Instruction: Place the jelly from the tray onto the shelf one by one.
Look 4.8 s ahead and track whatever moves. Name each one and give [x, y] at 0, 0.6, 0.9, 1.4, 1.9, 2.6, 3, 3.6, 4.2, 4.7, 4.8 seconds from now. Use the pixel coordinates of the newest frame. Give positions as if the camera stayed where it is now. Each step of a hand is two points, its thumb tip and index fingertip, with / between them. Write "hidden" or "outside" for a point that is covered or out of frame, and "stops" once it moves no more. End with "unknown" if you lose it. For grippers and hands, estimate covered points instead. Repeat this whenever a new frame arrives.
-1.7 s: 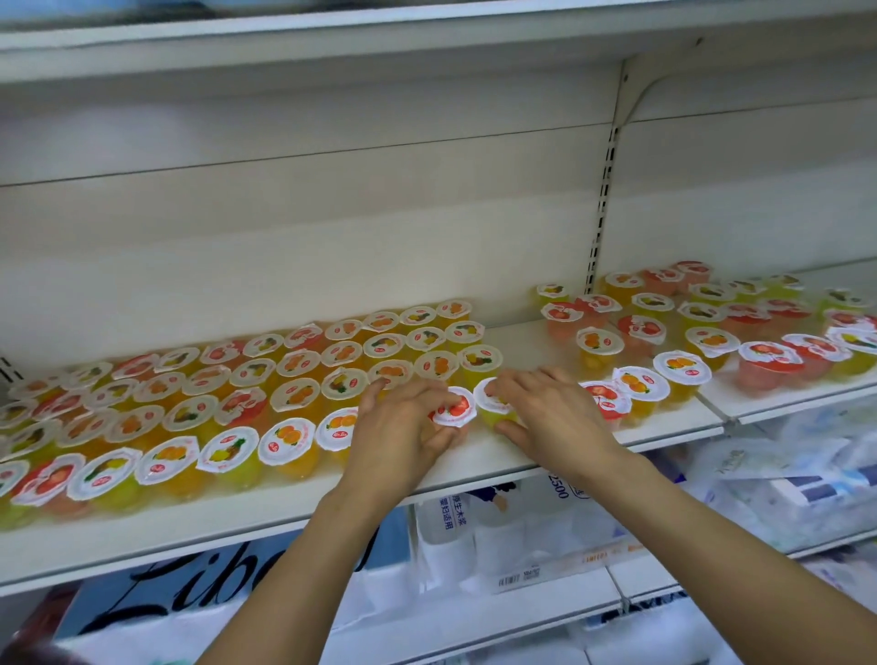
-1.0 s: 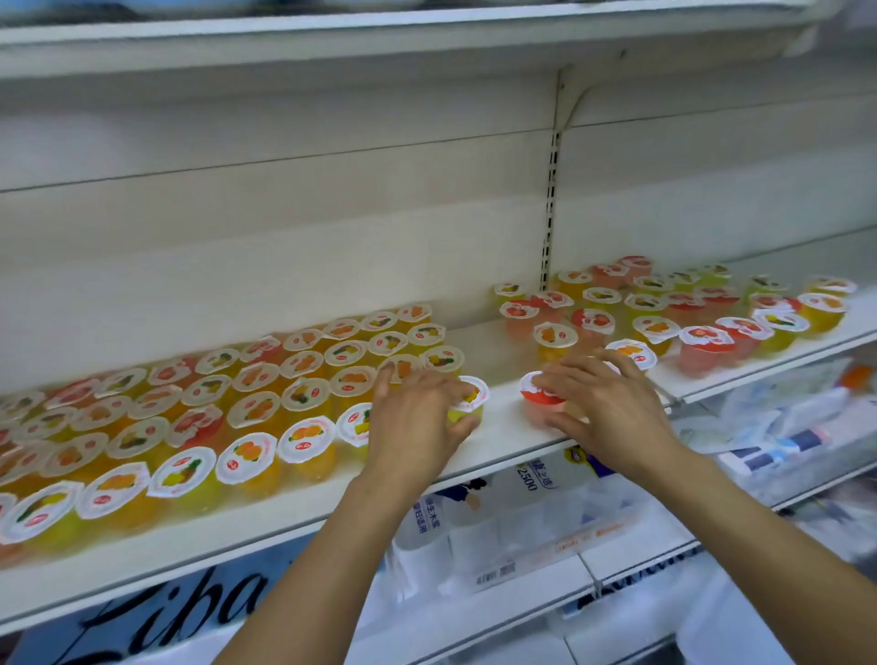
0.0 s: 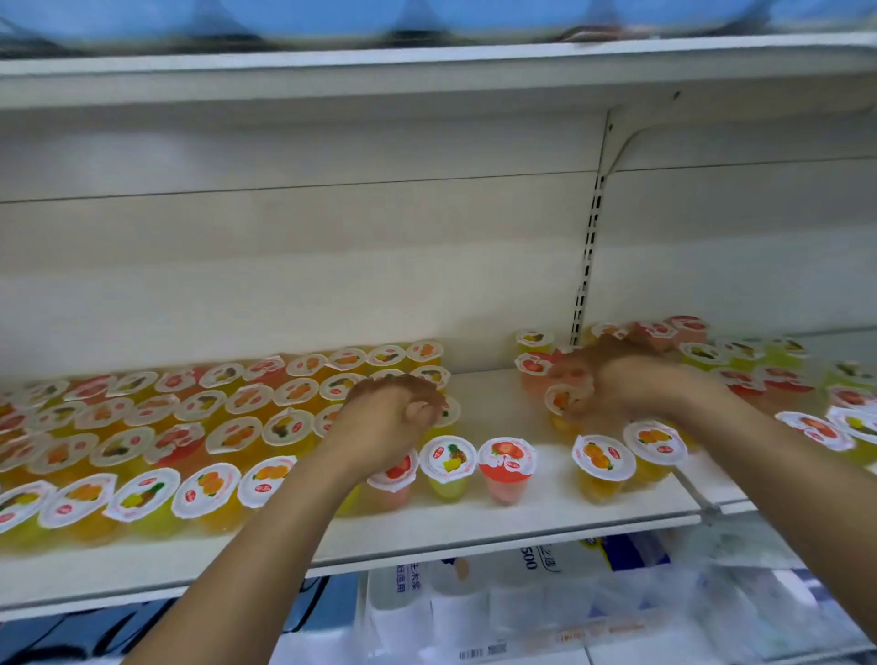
orange jelly cup: [563, 407] [487, 413] stops
red strawberry jelly cup: [534, 372] [534, 372] [534, 372] [518, 370] [474, 373] stops
green pineapple jelly cup: [533, 343] [533, 343] [533, 343] [533, 343] [533, 343] [504, 347] [460, 349] stops
red strawberry jelly cup: [575, 362] [575, 362] [575, 362] [575, 362] [575, 362] [575, 362] [575, 362] [573, 354] [527, 352] [498, 343] [501, 343]
left hand: [433, 403]/[444, 402] [448, 416]/[450, 405] [446, 405]/[445, 386] [429, 374]/[431, 372] [426, 376]/[433, 379] [422, 353]/[427, 347] [422, 355]/[428, 350] [463, 349]/[468, 336] stops
right hand: [558, 408]/[543, 369] [479, 425]/[468, 395] [495, 378]/[494, 355] [508, 385]/[508, 365] [461, 389]/[454, 372] [504, 356]/[497, 343] [472, 361]/[472, 351] [563, 374]/[552, 342] [521, 368]/[512, 352] [490, 355]/[490, 343] [491, 355]/[489, 340]

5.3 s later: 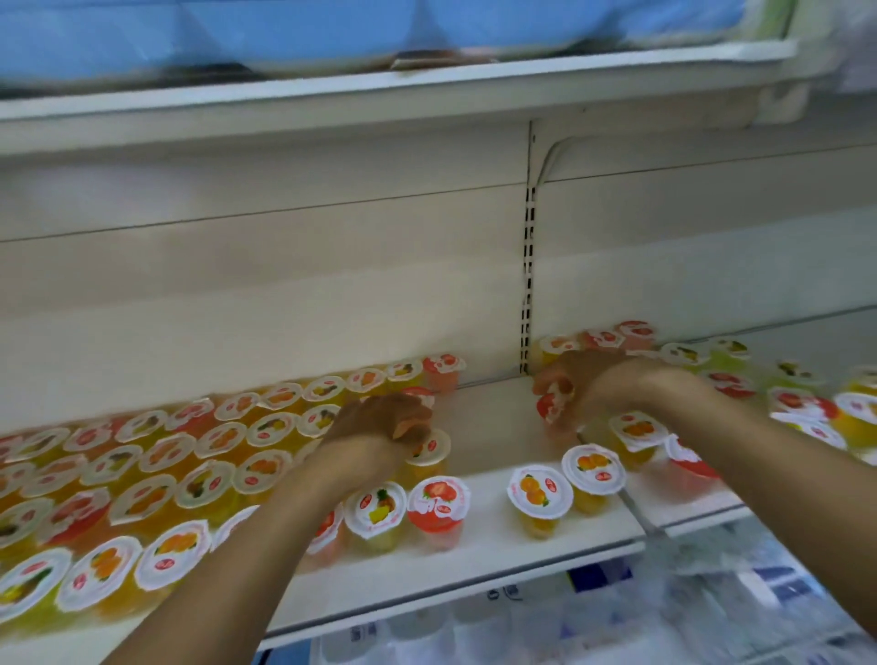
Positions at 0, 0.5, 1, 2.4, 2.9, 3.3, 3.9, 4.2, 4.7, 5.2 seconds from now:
red strawberry jelly cup: [556, 409] [501, 403] [459, 397] stops
orange jelly cup: [539, 499] [539, 499] [539, 499] hidden [520, 500] [493, 499] stops
red strawberry jelly cup: [691, 466] [691, 466] [691, 466] [691, 466] [691, 466] [691, 466] [683, 461] [581, 483] [553, 486] [552, 484]
orange jelly cup: [636, 436] [636, 436] [636, 436] [636, 436] [636, 436] [636, 436] [636, 436] [636, 436] [636, 436] [600, 430]
left hand: [425, 422]/[435, 401] [421, 424]/[424, 399] [419, 423]/[424, 401] [460, 508]/[460, 461] [460, 520]/[462, 478] [470, 520]/[462, 472] [520, 514]/[515, 483] [516, 509]/[515, 486] [537, 504]/[517, 471] [483, 429]/[483, 423]
right hand: [551, 434]/[533, 389] [497, 425]/[489, 396] [445, 407]/[437, 399] [532, 471]/[529, 414] [508, 518]/[495, 476] [474, 524]/[470, 468] [683, 476]/[676, 437] [577, 508]/[571, 474] [565, 496]/[547, 456] [614, 440]/[597, 430]

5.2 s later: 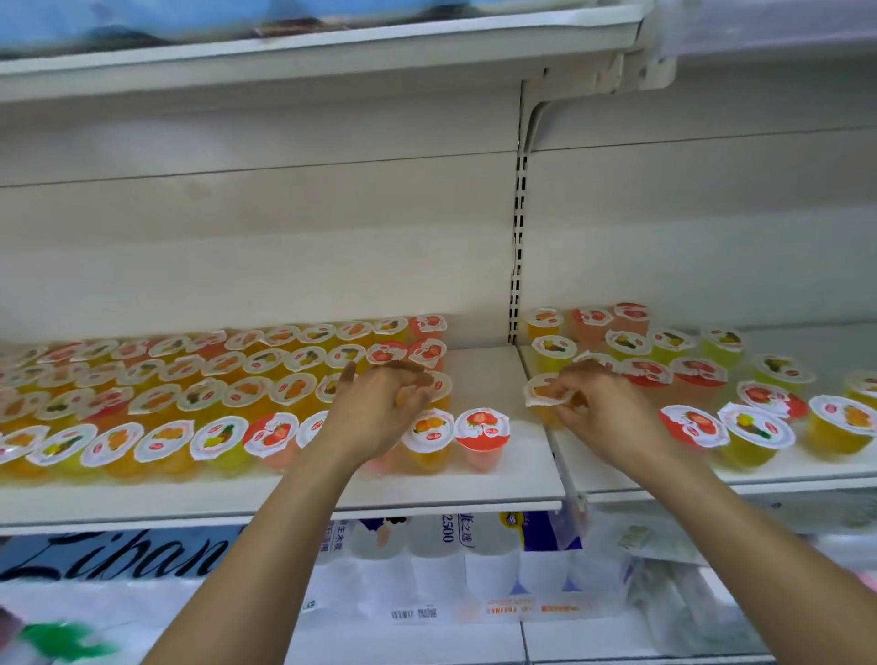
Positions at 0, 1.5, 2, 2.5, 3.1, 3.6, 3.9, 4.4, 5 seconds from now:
orange jelly cup: [547, 398] [474, 390] stops
green pineapple jelly cup: [554, 352] [554, 352] [546, 348] [466, 351] stops
orange jelly cup: [544, 324] [544, 324] [544, 324] [544, 324] [541, 318] [464, 323] stops
red strawberry jelly cup: [591, 324] [591, 324] [591, 324] [591, 324] [591, 324] [591, 324] [591, 324] [582, 319] [495, 321]
left hand: [426, 378]/[434, 375] [429, 387]/[431, 384] [424, 341]/[425, 332] [428, 346]/[430, 338] [421, 325]/[428, 314] [421, 324]/[429, 322] [421, 325]/[429, 322] [452, 325]/[463, 316] [454, 324]/[465, 315]
right hand: [558, 409]/[545, 397] [507, 395]/[484, 382] [532, 350]/[534, 330] [452, 354]/[457, 334] [533, 324]/[543, 311] [457, 336]/[459, 318] [450, 332]/[457, 314] [578, 314]/[588, 304] [480, 316]/[493, 323]

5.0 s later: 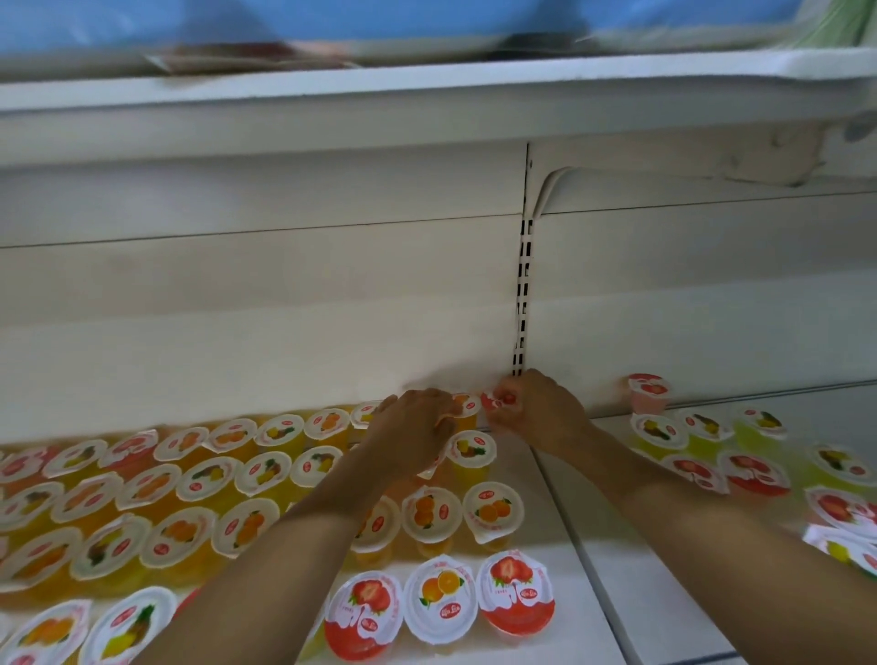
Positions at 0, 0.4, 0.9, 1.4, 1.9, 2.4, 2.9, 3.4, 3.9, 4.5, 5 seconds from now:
green pineapple jelly cup: [612, 466] [634, 469] [534, 452] [523, 442] stops
red strawberry jelly cup: [693, 476] [693, 476] [693, 476] [693, 476] [681, 480] [566, 496] [557, 515] [557, 507] stops
red strawberry jelly cup: [772, 569] [772, 569] [772, 569] [772, 569] [772, 569] [772, 569] [772, 569] [753, 575] [583, 587] stops
green pineapple jelly cup: [840, 556] [840, 556] [840, 556] [840, 556] [840, 556] [840, 556] [840, 556] [840, 556] [840, 556] [804, 541] [703, 573]
left hand: [453, 414]/[463, 400] [482, 453]/[485, 434] [487, 451]/[481, 429] [490, 451]/[482, 433] [521, 503]/[490, 480] [517, 517]/[497, 488] [543, 509]/[520, 469] [535, 620]/[528, 561] [554, 621]/[540, 555] [644, 618]/[606, 539] [625, 599]/[592, 549]
right hand: [482, 400]/[496, 406] [621, 502]/[588, 441] [527, 450]/[525, 430] [503, 463]/[505, 436] [663, 481]/[657, 441] [552, 516]/[553, 485] [553, 528]/[546, 451] [763, 595]/[704, 517] [563, 608]/[552, 558] [796, 559]/[812, 506] [722, 609]/[703, 559]

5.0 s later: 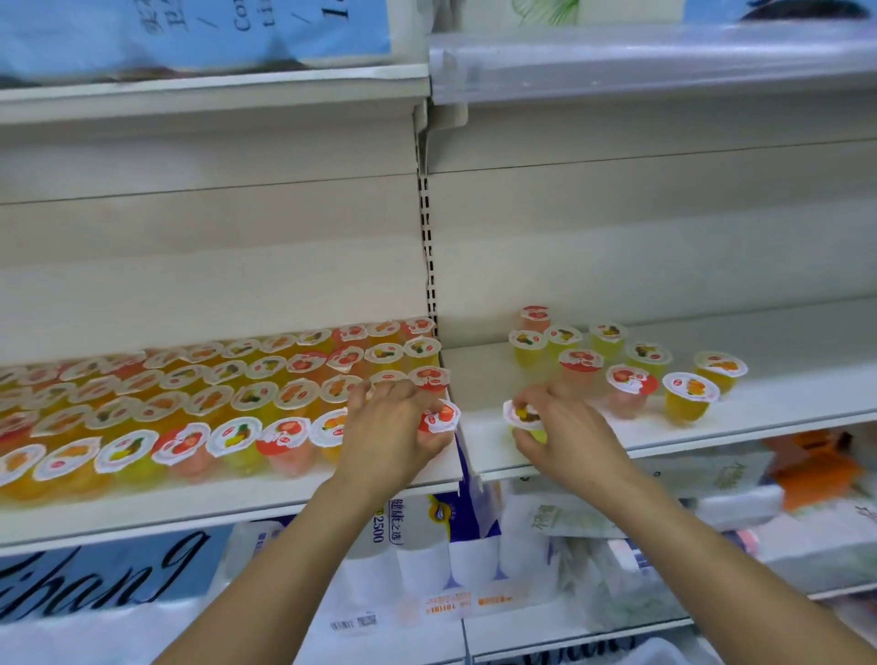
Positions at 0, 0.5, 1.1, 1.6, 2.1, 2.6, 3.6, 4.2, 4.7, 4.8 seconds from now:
green pineapple jelly cup: [526, 420] [482, 420] stops
red strawberry jelly cup: [629, 388] [629, 388] [582, 389] [486, 382] [472, 377] stops
green pineapple jelly cup: [526, 346] [526, 346] [526, 346] [526, 346] [526, 346] [536, 349] [460, 352] stops
red strawberry jelly cup: [534, 317] [534, 317] [534, 317] [534, 317] [534, 317] [534, 317] [534, 317] [525, 313] [450, 326] [448, 325]
left hand: [453, 421]/[443, 399] [463, 422]/[445, 397] [427, 374]/[427, 367] [431, 381]/[429, 369] [430, 382]/[429, 370] [432, 353]/[430, 344] [436, 345]/[424, 339] [422, 320]/[421, 313] stops
right hand: [518, 427]/[516, 402] [477, 409]/[489, 387] [565, 390]/[568, 362] [490, 374]/[477, 369] [479, 385]/[478, 375] [522, 345]/[504, 332] [445, 363]/[443, 344] [516, 321]/[520, 311] [439, 339]/[438, 324] [437, 337]/[437, 323]

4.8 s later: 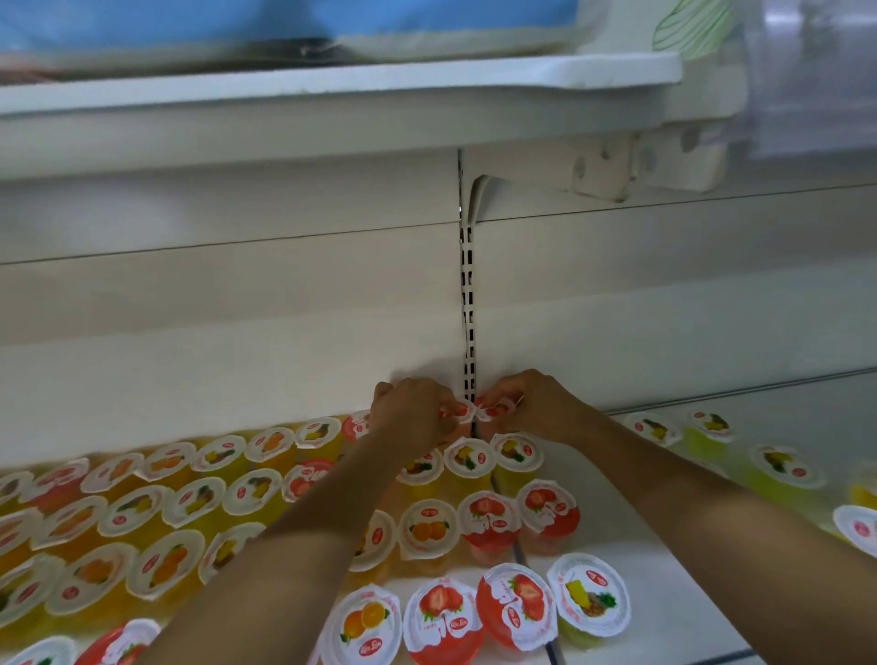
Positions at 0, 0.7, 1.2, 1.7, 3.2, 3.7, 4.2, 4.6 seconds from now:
green pineapple jelly cup: [652, 431] [598, 415] [533, 402] stops
green pineapple jelly cup: [708, 431] [708, 431] [708, 431] [708, 431] [703, 423] [627, 503] [627, 524] [627, 524]
green pineapple jelly cup: [785, 472] [785, 472] [785, 472] [785, 472] [785, 472] [785, 472] [769, 488] [755, 502]
left hand: [456, 408]/[456, 400] [498, 412]/[499, 399] [503, 409]/[495, 404] [513, 421]/[511, 404] [562, 466]/[547, 467] [581, 508]/[556, 485] [601, 506]/[581, 481] [660, 604]/[613, 548]
right hand: [482, 429]/[478, 407] [590, 426]/[587, 390] [520, 417]/[524, 400] [580, 412]/[578, 391] [694, 437]/[677, 406] [609, 510]/[594, 471] [702, 473]/[708, 423] [759, 516]/[724, 477]

